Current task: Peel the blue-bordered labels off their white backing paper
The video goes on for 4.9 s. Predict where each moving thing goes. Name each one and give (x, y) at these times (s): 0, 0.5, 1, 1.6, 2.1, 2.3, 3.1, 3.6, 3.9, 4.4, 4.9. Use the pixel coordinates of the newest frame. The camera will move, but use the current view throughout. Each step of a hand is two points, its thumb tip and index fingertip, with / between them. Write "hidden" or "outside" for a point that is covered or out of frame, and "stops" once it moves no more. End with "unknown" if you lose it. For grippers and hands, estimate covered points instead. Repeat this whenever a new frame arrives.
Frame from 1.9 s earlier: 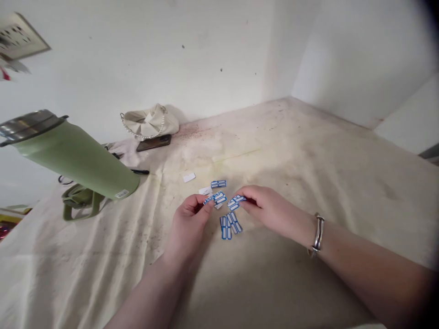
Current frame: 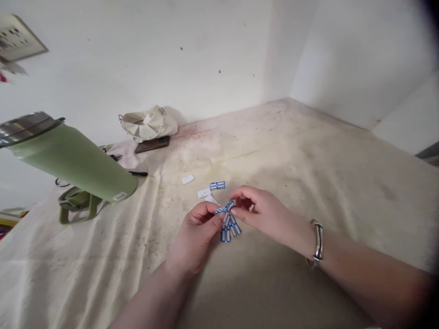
stack of blue-bordered label sheets: (225, 207) (225, 208) (210, 199) (202, 195) (217, 203) (224, 211) (234, 219) (229, 211) (209, 199) (206, 195) (224, 205)
blue-bordered label sheet: hidden hidden (239, 206) (246, 207) (238, 217) (231, 223) (234, 225) hidden hidden hidden hidden
blue-bordered label sheet: (235, 228) (235, 228) (235, 228) (235, 228) (235, 228) (235, 228) (235, 228) (235, 228) (235, 228) (235, 232) (226, 217)
left hand: (226, 214)/(223, 217) (227, 213)/(224, 215) (210, 203)/(210, 205) (203, 199)/(201, 202) (216, 208)/(215, 209) (226, 214)/(224, 217) (234, 224)/(232, 225) (228, 216)/(227, 220) (209, 203)/(209, 206) (204, 201)/(204, 204) (224, 212)/(222, 217)
right hand: (232, 211)/(230, 205) (233, 211)/(238, 215) (243, 208)/(238, 195) (245, 209)/(248, 209) (234, 220)/(230, 224) (232, 227)/(238, 230) (235, 227)/(244, 228) (232, 219)/(238, 222) (233, 206)/(235, 210) (238, 224)/(238, 223) (230, 212)/(240, 217)

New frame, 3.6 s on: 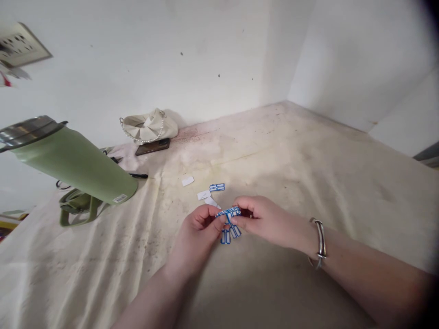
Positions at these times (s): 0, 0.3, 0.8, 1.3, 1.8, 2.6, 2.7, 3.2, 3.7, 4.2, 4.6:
stack of blue-bordered label sheets: (228, 213) (209, 201) (206, 197) (224, 206) (225, 205) (225, 207) (226, 208) (224, 208) (219, 205) (208, 200) (206, 200)
blue-bordered label sheet: (235, 231) (235, 231) (235, 232) (226, 218) (226, 216) (225, 212) hidden hidden hidden hidden hidden
blue-bordered label sheet: (225, 236) (225, 236) (225, 236) (225, 236) (225, 236) (225, 236) (225, 236) (225, 236) (225, 236) (225, 232) (229, 224)
left hand: (228, 217)/(227, 222) (209, 205)/(209, 208) (204, 203)/(204, 206) (224, 213)/(222, 218) (225, 214)/(223, 217) (225, 214)/(224, 217) (225, 214)/(224, 217) (223, 213)/(224, 215) (218, 209)/(217, 213) (206, 203)/(204, 209) (205, 203)/(202, 209)
right hand: (232, 220)/(238, 224) (232, 208)/(234, 211) (238, 226)/(238, 224) (230, 214)/(239, 218) (230, 207)/(242, 214) (229, 209)/(231, 213) (229, 209)/(234, 216) (229, 214)/(228, 221) (229, 205)/(231, 214) (226, 240)/(224, 225) (230, 223)/(235, 230)

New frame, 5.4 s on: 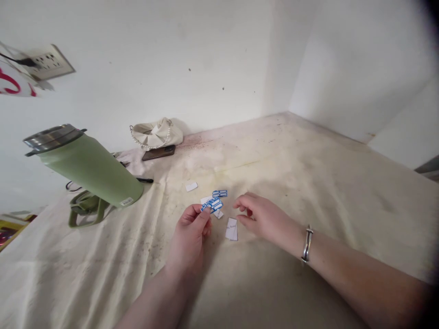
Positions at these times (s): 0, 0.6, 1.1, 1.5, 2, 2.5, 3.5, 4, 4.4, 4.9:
stack of blue-bordered label sheets: (212, 206) (212, 206) (212, 205) (212, 206) (212, 206) (224, 214) (232, 220) (233, 221) (233, 221) (231, 218)
blue-bordered label sheet: (232, 225) (234, 226) (241, 230) (242, 233) (238, 233) (228, 226) (230, 227) (232, 222) hidden hidden
left hand: (211, 209)/(207, 214) (211, 209)/(208, 214) (210, 209)/(208, 214) (211, 209)/(208, 214) (210, 208)/(208, 214) (223, 216)/(221, 222) (229, 227)/(229, 231) (230, 223)/(229, 228) (233, 226)/(229, 229) (226, 225)/(227, 228)
right hand: (241, 217)/(235, 211) (237, 236)/(230, 227) (242, 238)/(237, 232) (248, 238)/(240, 232) (248, 230)/(248, 236) (239, 227)/(242, 232) (237, 224)/(241, 229) (238, 231)/(232, 220) (238, 227)/(229, 223) (232, 230)/(228, 224)

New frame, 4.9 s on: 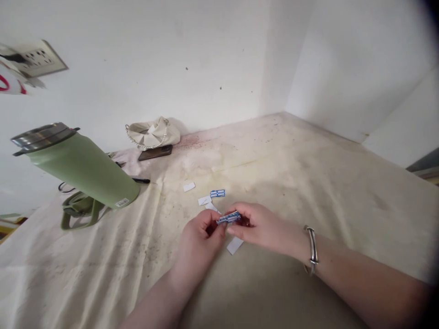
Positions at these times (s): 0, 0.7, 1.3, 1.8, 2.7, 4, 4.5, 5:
stack of blue-bordered label sheets: (229, 218) (225, 225) (225, 225) (225, 225) (212, 209) (224, 223) stops
blue-bordered label sheet: (235, 244) (235, 244) (235, 244) (235, 244) (235, 244) (226, 230) stops
left hand: (223, 225)/(225, 228) (222, 230)/(226, 228) (222, 230)/(226, 231) (223, 229)/(225, 231) (209, 211)/(207, 214) (226, 230)/(223, 230) (226, 229)/(223, 229) (218, 216)/(224, 229)
right hand: (230, 230)/(226, 224) (235, 230)/(225, 212) (233, 227)/(234, 229) (233, 227)/(235, 229) (241, 242)/(234, 230) (239, 223)/(234, 230) (244, 230)/(234, 234) (244, 227)/(234, 233)

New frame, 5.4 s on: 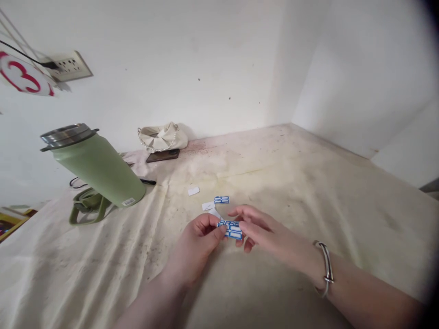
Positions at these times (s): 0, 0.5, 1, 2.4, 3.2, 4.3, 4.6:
white-backed label sheet: (215, 214) (215, 214) (215, 214) (233, 223) (234, 228) hidden hidden
left hand: (227, 225)/(224, 232) (228, 235)/(229, 239) (210, 217)/(209, 198) (223, 229)/(233, 229) (226, 229)/(232, 230) (226, 231)/(228, 231) (224, 235)/(227, 235)
right hand: (237, 226)/(227, 218) (235, 236)/(239, 241) (237, 233)/(241, 240) (234, 234)/(241, 236) (233, 235)/(240, 237) (234, 231)/(235, 237) (237, 233)/(237, 236)

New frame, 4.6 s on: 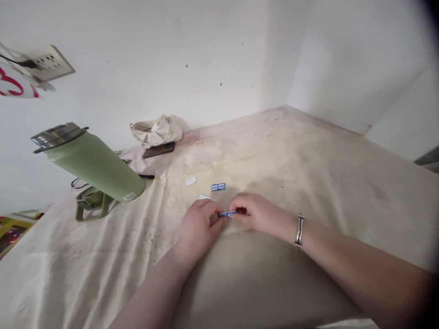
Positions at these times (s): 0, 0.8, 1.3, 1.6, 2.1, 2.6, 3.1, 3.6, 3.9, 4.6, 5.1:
white-backed label sheet: (204, 197) (204, 197) (204, 197) (206, 204) (205, 205) (221, 207) (225, 212) (225, 211) hidden hidden hidden
left hand: (220, 219)/(223, 218) (225, 223)/(228, 223) (195, 205)/(202, 190) (201, 206)/(205, 205) (202, 208)/(202, 206) (210, 209)/(214, 211) (213, 214)/(224, 215) (213, 207)/(219, 195) (216, 213)/(218, 214) (216, 218)/(221, 217) (223, 218)/(225, 219)
right hand: (232, 216)/(233, 219) (234, 222)/(230, 219) (235, 212)/(235, 216) (234, 211)/(233, 214) (233, 211)/(234, 214) (231, 211)/(234, 213) (229, 212)/(231, 213) (229, 211)/(232, 213) (230, 213)/(227, 205) (233, 219)/(227, 206) (232, 219)/(228, 212)

